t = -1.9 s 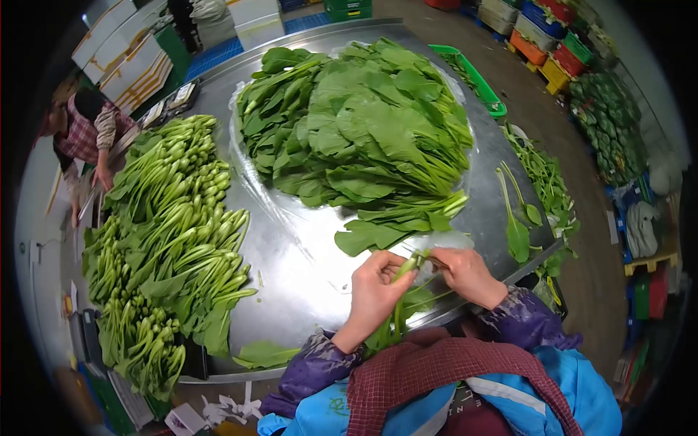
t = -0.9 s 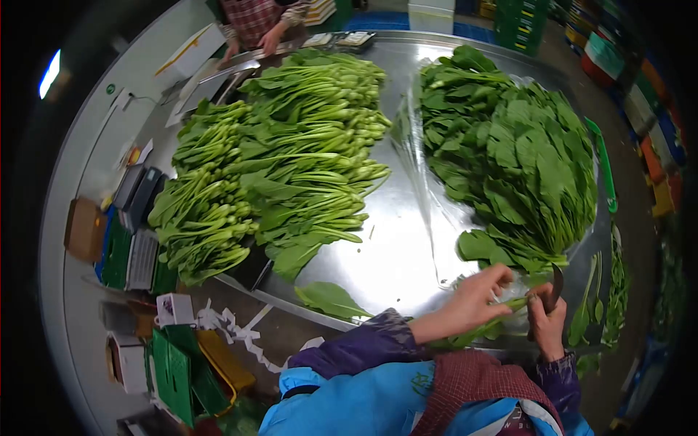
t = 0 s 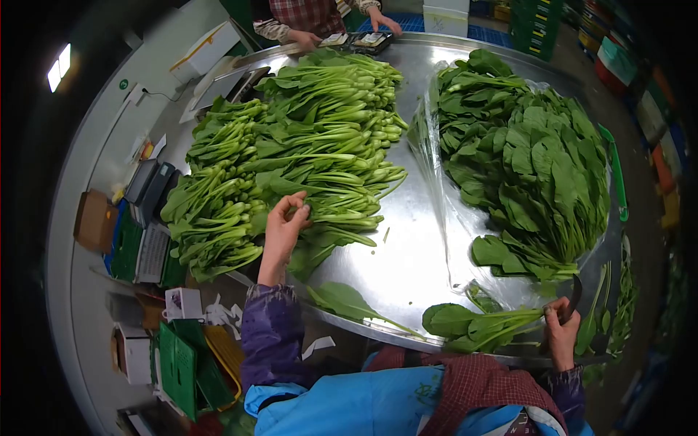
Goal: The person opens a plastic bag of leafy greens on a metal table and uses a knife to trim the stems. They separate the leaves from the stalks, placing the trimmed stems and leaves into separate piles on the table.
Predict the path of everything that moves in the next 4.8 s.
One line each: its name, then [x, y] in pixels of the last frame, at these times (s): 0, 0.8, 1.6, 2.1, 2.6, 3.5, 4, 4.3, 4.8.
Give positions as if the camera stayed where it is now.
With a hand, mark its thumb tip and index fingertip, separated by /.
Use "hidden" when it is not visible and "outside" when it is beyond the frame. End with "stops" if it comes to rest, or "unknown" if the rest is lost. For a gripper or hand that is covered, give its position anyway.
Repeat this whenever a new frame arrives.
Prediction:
curved knife: [571, 300] [577, 299] [597, 299] [585, 340] [532, 318] [581, 269] [590, 291] [563, 287] [556, 294]
leafy green stalk: [485, 325] [507, 319] [542, 301] [536, 314] [343, 204] hidden hidden hidden hidden
large bunch of bok choy stalks: hidden hidden hidden hidden hidden [541, 261] [518, 257] [489, 267] [490, 260]
left hand: [305, 206]/[303, 209] [498, 219]/[497, 221] [527, 318]/[531, 309] [528, 320]/[562, 289] [352, 211]/[350, 169] [516, 270]/[539, 239] [490, 255]/[512, 250] [461, 288]/[487, 264] [517, 267]/[526, 253]
right hand: [547, 310]/[548, 314] [550, 305]/[554, 298] [571, 298]/[574, 289] [555, 324]/[571, 304] [519, 339]/[514, 333] [576, 272]/[578, 263] [575, 304]/[573, 297] [555, 297]/[553, 289] [547, 310]/[544, 303]

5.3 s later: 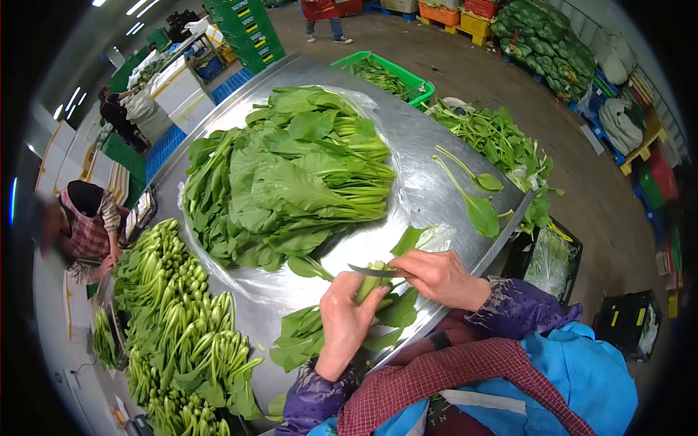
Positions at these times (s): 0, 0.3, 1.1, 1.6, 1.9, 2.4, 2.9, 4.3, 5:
curved knife: [378, 271] hidden hidden [372, 272] [355, 289] [386, 254] [385, 287] hidden [378, 273]
large bunch of bok choy stalks: [344, 308] [354, 306] [315, 331] [327, 319] [337, 320] [295, 323] [267, 347] [286, 345] [332, 328]
left hand: [383, 289]/[369, 276] [391, 291]/[379, 274] [337, 331]/[328, 323] [356, 305]/[346, 286] [363, 305]/[353, 297] [290, 308]/[287, 299] [264, 328]/[259, 323] [300, 336]/[288, 329] [363, 326]/[363, 311]
right hand: [408, 278]/[395, 262] [427, 255]/[420, 243] [389, 253]/[382, 236] [366, 290]/[361, 278] [385, 282]/[370, 273] [391, 278]/[386, 269] [380, 298]/[383, 292] [383, 279]/[379, 269] [380, 300]/[376, 285]

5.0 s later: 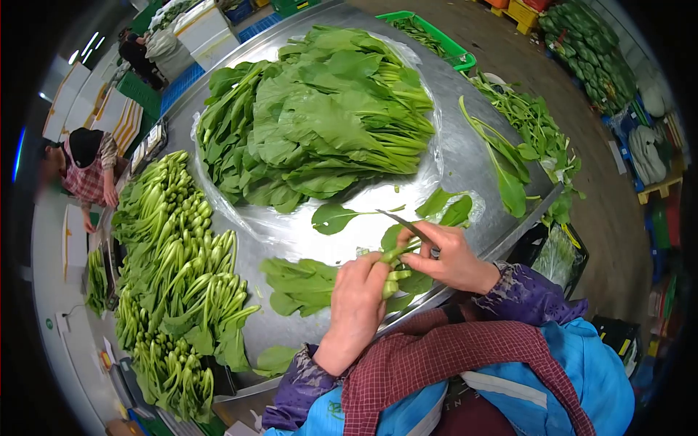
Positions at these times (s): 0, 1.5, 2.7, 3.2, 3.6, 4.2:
curved knife: [410, 229] hidden [434, 244] [407, 237] [383, 232] [344, 222]
large bunch of bok choy stalks: [349, 283] [376, 282] [371, 268] [392, 279] [374, 278] [360, 285]
left hand: [383, 286]/[387, 268] [398, 288]/[398, 272] [401, 283]/[408, 263] [411, 289]/[410, 266] [388, 293]/[394, 266] [286, 306]/[272, 283]
right hand: [407, 260]/[405, 242] [412, 243]/[402, 230] [423, 259]/[426, 243] [427, 240]/[421, 229] [432, 233]/[434, 226] [378, 258]/[378, 251]

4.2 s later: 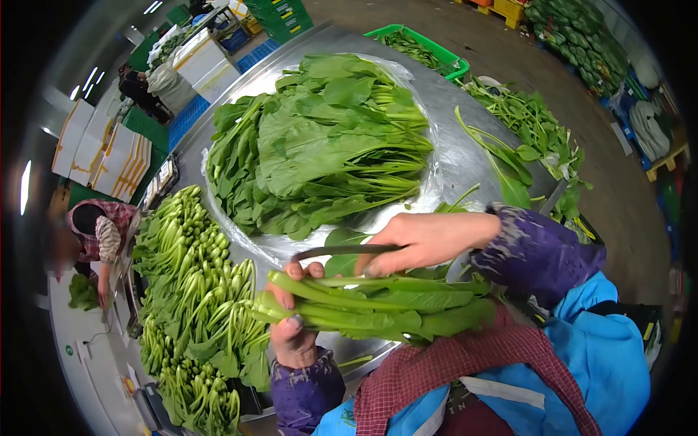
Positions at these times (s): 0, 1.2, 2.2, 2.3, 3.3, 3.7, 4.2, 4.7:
curved knife: [347, 250] hidden [436, 238] [420, 261] [424, 203] [424, 182] [397, 259] [406, 247]
large bunch of bok choy stalks: [365, 305] [321, 299] [325, 305] [356, 299] [332, 315] [364, 301] [395, 301] [382, 320]
left hand: [299, 328]/[286, 308] [243, 294]/[229, 259] [364, 311]/[356, 290] [388, 309]/[391, 283] [337, 313]/[323, 272] [383, 305]/[382, 281] [412, 310]/[405, 284] [397, 336]/[386, 289]
right hand: [380, 280]/[381, 273] [416, 200]/[413, 179] [413, 241]/[418, 226] [401, 270]/[404, 256] [416, 205]/[414, 197] [406, 221]/[411, 216] [415, 259]/[407, 246] [413, 215]/[413, 210]

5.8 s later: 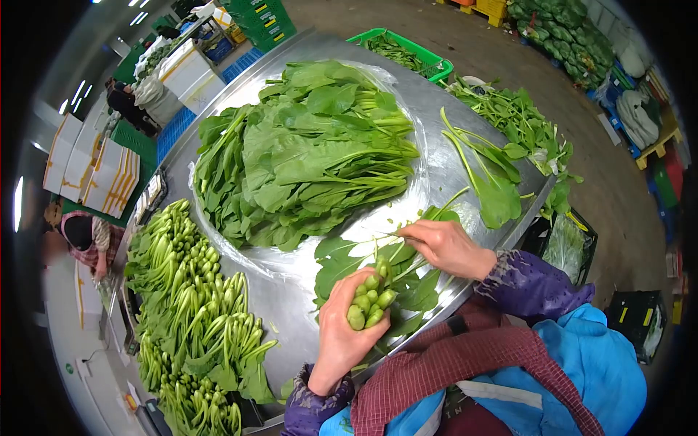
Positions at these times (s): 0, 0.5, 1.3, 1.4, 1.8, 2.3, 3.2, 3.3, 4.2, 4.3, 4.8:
curved knife: hidden hidden [415, 257] [416, 248] hidden hidden [386, 227] [386, 206] [419, 127] [398, 147] [341, 234]
large bunch of bok choy stalks: [373, 302] [346, 298] [365, 295] [376, 297] [369, 304] [321, 316] [362, 307] [362, 303] [300, 291] [293, 292] [310, 322]
left hand: [383, 312]/[371, 278] [359, 313]/[336, 265] [388, 307]/[387, 276] [395, 309]/[382, 280] [384, 310]/[372, 285] [336, 321]/[308, 278] [386, 319]/[367, 275] [382, 311]/[359, 271] [307, 293]/[281, 258] [304, 296]/[277, 258] [314, 306]/[288, 265]
right hand: [412, 241]/[403, 232] [421, 190]/[420, 177] [398, 271]/[391, 251] [399, 267]/[389, 241] [423, 239]/[419, 229] [401, 185]/[400, 173] [381, 263]/[374, 247] [386, 240]/[375, 222] [397, 185]/[405, 182] [387, 201]/[394, 190] [337, 280]/[317, 249]

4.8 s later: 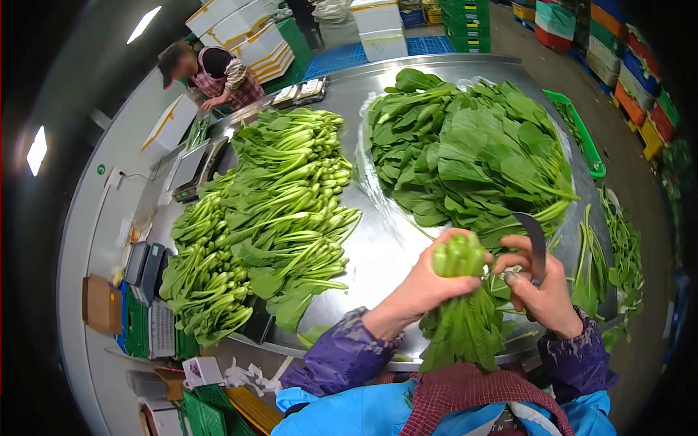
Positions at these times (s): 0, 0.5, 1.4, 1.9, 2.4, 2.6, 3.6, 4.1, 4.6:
curved knife: [536, 245] [559, 250] [550, 293] [579, 272] [540, 287] hidden hidden [568, 244] [521, 267]
large bunch of bok choy stalks: [460, 294] [241, 148] hidden hidden hidden hidden hidden hidden hidden
leafy green stalk: hidden hidden [545, 277] [553, 289] [514, 301] [511, 304] [469, 265] [481, 294] [486, 279]
leafy green stalk: hidden hidden [526, 222] [526, 222] [526, 222] [526, 222] [524, 226] [491, 267] [488, 311]
left hand: [480, 284]/[474, 239] [274, 156]/[260, 127] [429, 247]/[433, 233] [490, 280]/[496, 273] [523, 288]/[524, 283] [531, 299]/[533, 289] [491, 239]/[494, 239] [522, 285]/[531, 259] [520, 279]/[519, 267]
right hand: [509, 276]/[506, 243] [541, 273]/[537, 268] [546, 314]/[546, 312] [560, 293]/[559, 281] [541, 296]/[542, 284] [545, 284]/[542, 275] [581, 196]/[582, 194] [535, 272]/[536, 264] [536, 279]/[537, 263]

